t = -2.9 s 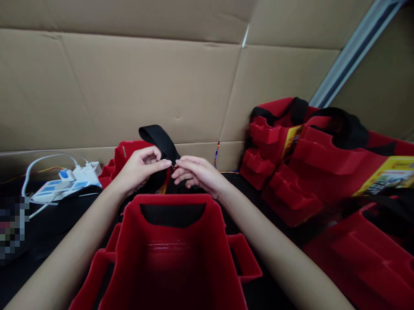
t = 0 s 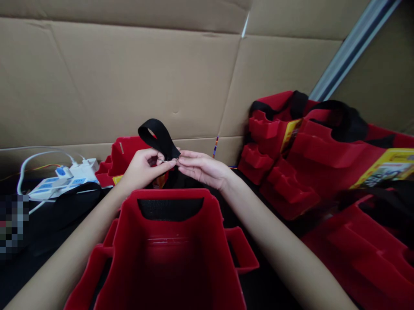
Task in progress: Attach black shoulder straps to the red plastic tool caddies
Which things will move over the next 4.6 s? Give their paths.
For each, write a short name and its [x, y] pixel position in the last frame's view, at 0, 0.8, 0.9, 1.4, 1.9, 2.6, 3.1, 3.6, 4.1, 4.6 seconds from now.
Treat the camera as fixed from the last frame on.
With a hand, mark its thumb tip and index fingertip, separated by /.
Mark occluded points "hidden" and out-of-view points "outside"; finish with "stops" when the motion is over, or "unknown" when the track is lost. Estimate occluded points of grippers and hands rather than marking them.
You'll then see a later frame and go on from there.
black strap with metal rings: [167, 148] [170, 153] [171, 150] [174, 144] [177, 164] [179, 160] [180, 164] [180, 166] stops
left hand: [174, 162]/[158, 167] [168, 152]/[152, 158] [166, 150]/[151, 156] [164, 153]/[150, 155] [175, 170]/[162, 168] [176, 170]/[166, 168] [177, 170]/[171, 166] [177, 173]/[175, 170] [174, 163]/[170, 156] [177, 166]/[168, 158]
right hand: [180, 161]/[178, 151] [197, 154]/[191, 145] [203, 151]/[197, 141] [231, 123]/[226, 116] [184, 145]/[178, 129] [185, 151]/[185, 156] [178, 160]/[180, 167] [173, 168]/[179, 172] [172, 167]/[178, 171] [168, 169]/[172, 168]

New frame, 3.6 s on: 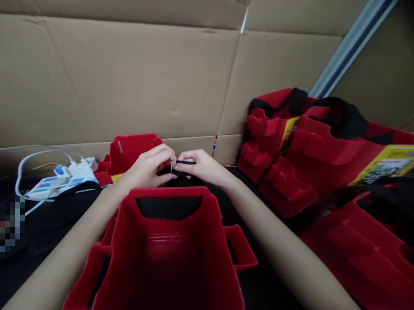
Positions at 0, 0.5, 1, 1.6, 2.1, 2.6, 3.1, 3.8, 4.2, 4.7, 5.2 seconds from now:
black strap with metal rings: [179, 164] [177, 165] [176, 165] [175, 162] [173, 156] [172, 152] [170, 152] [173, 166] [174, 160] [170, 161] [171, 160]
left hand: [175, 172]/[173, 168] [173, 162]/[168, 154] [176, 164]/[166, 157] [169, 161]/[168, 154] [165, 150]/[162, 149] [135, 141]/[131, 139] unknown
right hand: [172, 166]/[177, 170] [170, 165]/[177, 169] [166, 167]/[170, 167] [168, 168]/[165, 155] [168, 164]/[171, 151] [174, 162]/[171, 146] [178, 160]/[174, 141] [175, 174]/[166, 162] [169, 171]/[173, 169] [179, 161]/[188, 167] [182, 159]/[192, 166]

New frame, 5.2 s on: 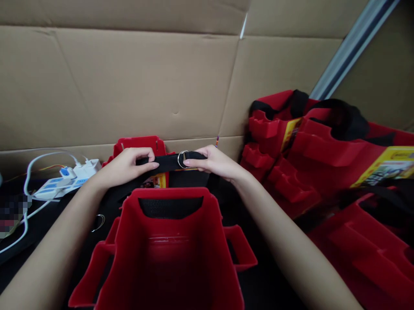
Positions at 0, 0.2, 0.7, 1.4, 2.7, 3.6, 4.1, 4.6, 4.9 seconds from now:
red plastic tool caddy: [169, 250] [169, 250] [169, 250] [169, 250] [172, 258] [168, 259] [176, 253] [176, 251] [207, 212]
black strap with metal rings: [173, 162] [172, 165] [173, 163] [172, 145] [163, 176] [172, 223] [174, 212] [172, 228] [214, 147]
left hand: [161, 165]/[151, 167] [158, 167]/[151, 168] [155, 167]/[153, 170] [145, 146]/[142, 153] [158, 179]/[163, 186] [145, 201]/[155, 186] [149, 246]/[175, 224] [144, 293]/[166, 282] [180, 237]/[203, 218]
right hand: [183, 160]/[193, 167] [184, 165]/[193, 169] [185, 163]/[193, 168] [195, 143]/[196, 144] [187, 163]/[178, 166] [193, 252]/[185, 250] [181, 257]/[180, 251] outside/[176, 304] [230, 236]/[226, 242]

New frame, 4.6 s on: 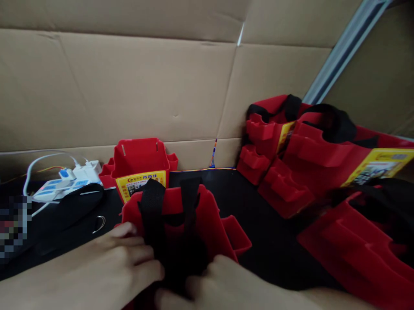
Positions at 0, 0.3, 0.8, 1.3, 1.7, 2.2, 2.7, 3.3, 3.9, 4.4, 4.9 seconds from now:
red plastic tool caddy: [178, 250] [211, 212] [224, 176] [223, 169] [219, 165] [216, 167] stops
black strap with metal rings: [173, 228] [212, 149] stops
left hand: [149, 290]/[170, 279] [183, 236]/[205, 217] [195, 262]/[201, 231] unknown
right hand: outside/[180, 300] [230, 234]/[226, 240] [230, 186]/[226, 185] [232, 176]/[224, 176] [231, 171]/[223, 167] [174, 212]/[168, 183] [173, 228]/[164, 211] [175, 230]/[165, 211] unknown

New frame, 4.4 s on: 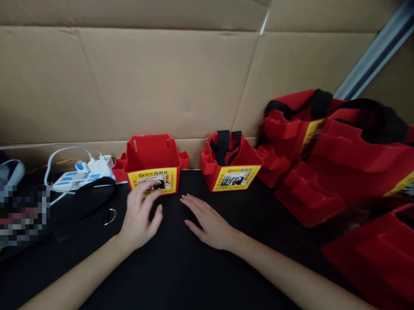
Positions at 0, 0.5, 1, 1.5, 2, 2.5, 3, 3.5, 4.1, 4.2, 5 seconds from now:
red plastic tool caddy: [152, 165] [154, 167] [168, 194] [167, 195] [177, 215] stops
black strap with metal rings: [83, 208] [83, 208] [83, 208] [97, 190] [112, 172] [191, 132] [174, 137] [200, 135] [181, 155] [192, 152] [210, 155]
left hand: [159, 206]/[165, 188] [139, 182]/[131, 173] [122, 219]/[123, 196] unknown
right hand: [186, 219]/[179, 200] [181, 202]/[186, 174] [210, 220]/[204, 202] [213, 219]/[209, 195] [223, 236]/[201, 236] [195, 131]/[187, 125] [239, 139]/[236, 137] [229, 131]/[220, 136] [211, 138]/[207, 124] [190, 151]/[187, 133] [207, 155]/[200, 155]

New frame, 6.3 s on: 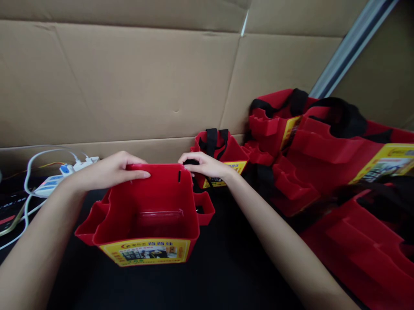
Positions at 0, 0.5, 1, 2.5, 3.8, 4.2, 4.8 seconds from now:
red plastic tool caddy: [148, 215] [149, 216] [149, 219] [148, 227] [153, 224] [158, 220] [166, 230]
black strap with metal rings: [193, 163] [196, 163] [197, 177] [164, 191] [179, 206] [177, 200] [174, 188]
left hand: [152, 174]/[152, 181] [154, 175]/[153, 183] [161, 171]/[158, 158] [178, 186]/[164, 187] [173, 190]/[169, 192] unknown
right hand: [181, 167]/[179, 168] [183, 170]/[181, 174] [185, 171]/[171, 171] [173, 182]/[170, 186] [170, 185]/[169, 187] [180, 182]/[169, 185] [198, 191]/[180, 190]

